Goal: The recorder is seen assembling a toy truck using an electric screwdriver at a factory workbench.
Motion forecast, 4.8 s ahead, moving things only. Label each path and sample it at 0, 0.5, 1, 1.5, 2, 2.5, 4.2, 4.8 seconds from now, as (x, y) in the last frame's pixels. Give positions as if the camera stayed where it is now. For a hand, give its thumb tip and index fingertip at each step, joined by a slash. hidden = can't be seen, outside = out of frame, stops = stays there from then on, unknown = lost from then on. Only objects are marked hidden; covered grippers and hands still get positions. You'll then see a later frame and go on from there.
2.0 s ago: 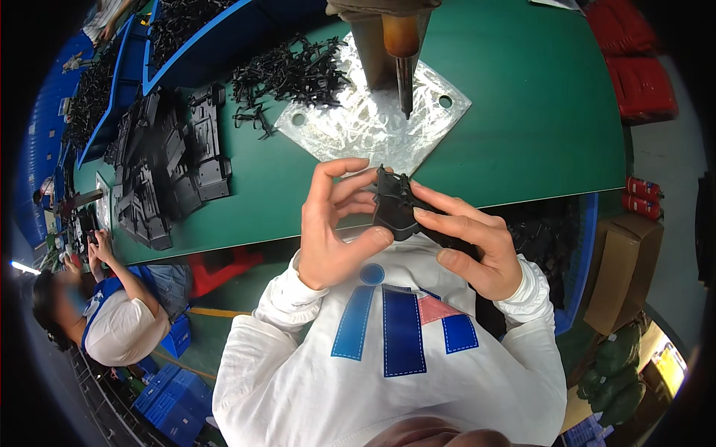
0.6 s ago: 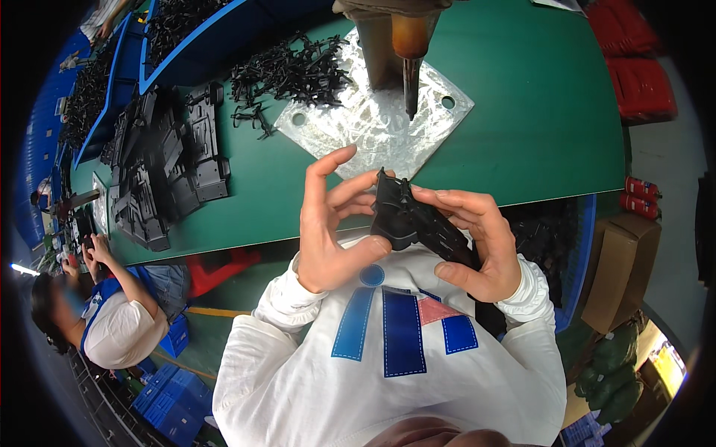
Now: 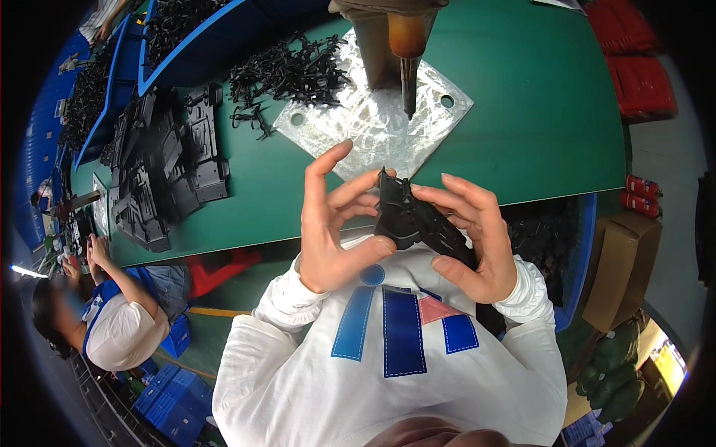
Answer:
black toy truck chassis: (421, 222) (417, 210) (453, 199) (448, 178) (446, 174) stops
left hand: (391, 244)/(342, 146) (398, 229)/(346, 143) (388, 176)/(357, 116) (394, 144)/(378, 114) (391, 136)/(378, 106) (392, 132)/(379, 98) unknown
right hand: (432, 264)/(446, 176) (435, 239)/(441, 169) (476, 158)/(428, 168) (469, 134)/(421, 138) (468, 132)/(420, 128) (472, 126)/(427, 119) stops

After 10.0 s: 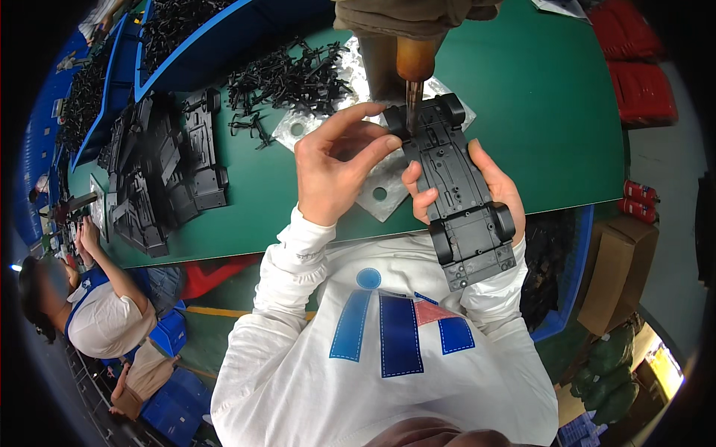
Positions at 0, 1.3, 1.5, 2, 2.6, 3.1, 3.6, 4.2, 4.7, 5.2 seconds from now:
black toy truck chassis: (452, 189) (455, 213) (461, 233) (493, 328) (484, 367) (461, 353) (426, 334) (368, 261) (348, 239) (340, 340)
left hand: (390, 143)/(380, 109) (396, 179)/(388, 146) (406, 212)/(396, 176) (411, 349)/(404, 354) (386, 380)/(390, 416) (367, 356)/(362, 392) (339, 321)/(323, 361) (321, 285)/(272, 262) (286, 235)/(256, 202) (284, 328)/(258, 353)

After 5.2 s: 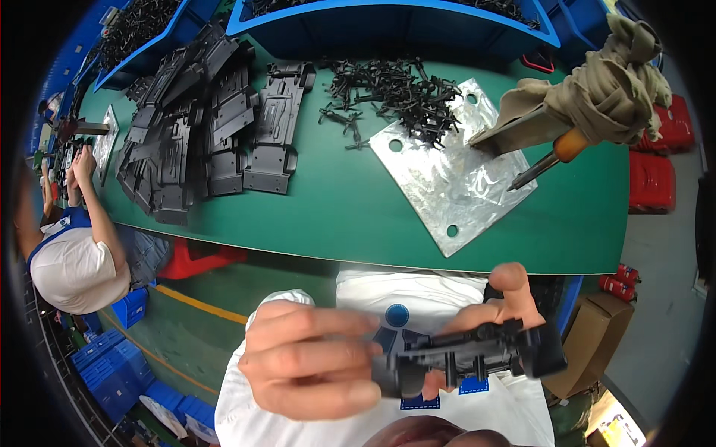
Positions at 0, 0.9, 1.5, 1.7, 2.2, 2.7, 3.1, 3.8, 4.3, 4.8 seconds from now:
black toy truck chassis: (468, 358) (477, 366) (464, 271) (431, 245) (434, 260) (429, 258) (414, 243) hidden hidden hidden
left hand: (375, 348)/(373, 375) (372, 351)/(388, 396) (394, 271)/(380, 241) (378, 250)/(388, 195) (396, 240)/(389, 198) (381, 237)/(387, 199) (419, 295)/(408, 231) (81, 141)/(86, 130) (115, 99)/(106, 95) (294, 64)/(297, 45)
right hand: (529, 363)/(469, 257) (527, 377)/(475, 278) (511, 299)/(478, 196) (447, 291)/(479, 206) (430, 301)/(473, 225) (424, 305)/(473, 218) (411, 288)/(456, 203) (486, 300)/(471, 306) (492, 273)/(500, 278) (485, 266)/(494, 261)

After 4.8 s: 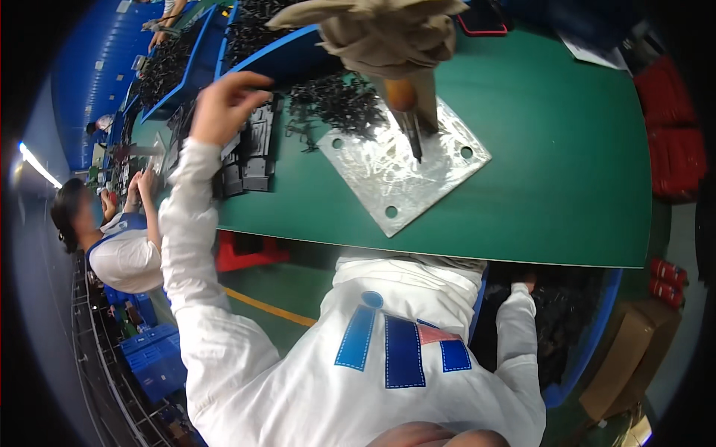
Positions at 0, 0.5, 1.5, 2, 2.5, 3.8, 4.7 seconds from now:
black toy truck chassis: hidden (555, 330) (386, 259) (379, 260) (380, 260) (384, 258) (388, 260)
small black plastic axle part: hidden (304, 132) (345, 205) (369, 218) (375, 228) hidden hidden
left hand: (261, 95)/(262, 81) (302, 135)/(310, 120) (338, 211)/(337, 195) (347, 246)/(360, 219) (348, 248)/(364, 228) (350, 255)/(371, 238) (354, 264)/(373, 244)
right hand: (515, 269)/(526, 265) (570, 322)/(574, 312) (381, 262)/(400, 199) (372, 267)/(379, 204) (375, 265)/(381, 203) (375, 264)/(385, 212) (377, 269)/(383, 219)

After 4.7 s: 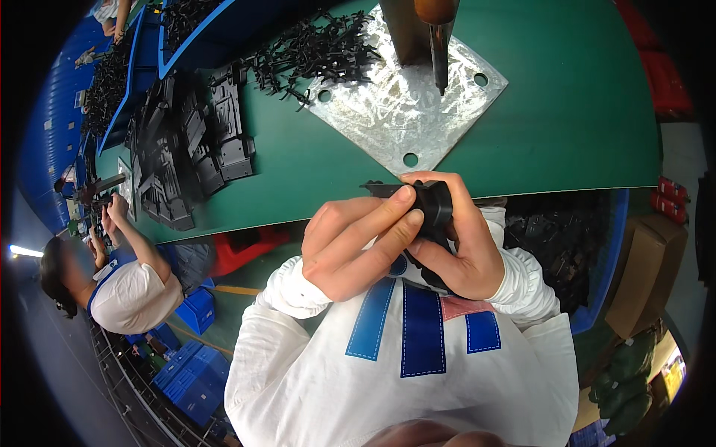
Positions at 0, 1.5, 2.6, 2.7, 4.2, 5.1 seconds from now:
black toy truck chassis: (428, 223) (434, 224) (440, 228) (440, 228) (439, 238) (436, 222)
left hand: (386, 237)/(410, 209) (415, 236)/(414, 203) (410, 233)/(402, 207) (410, 232)/(403, 206) (416, 249)/(393, 200) (413, 243)/(393, 213)
right hand: (417, 236)/(412, 176) (419, 237)/(428, 179) (436, 236)/(448, 185) (437, 236)/(449, 185) (426, 263)/(442, 205) (435, 242)/(461, 164)

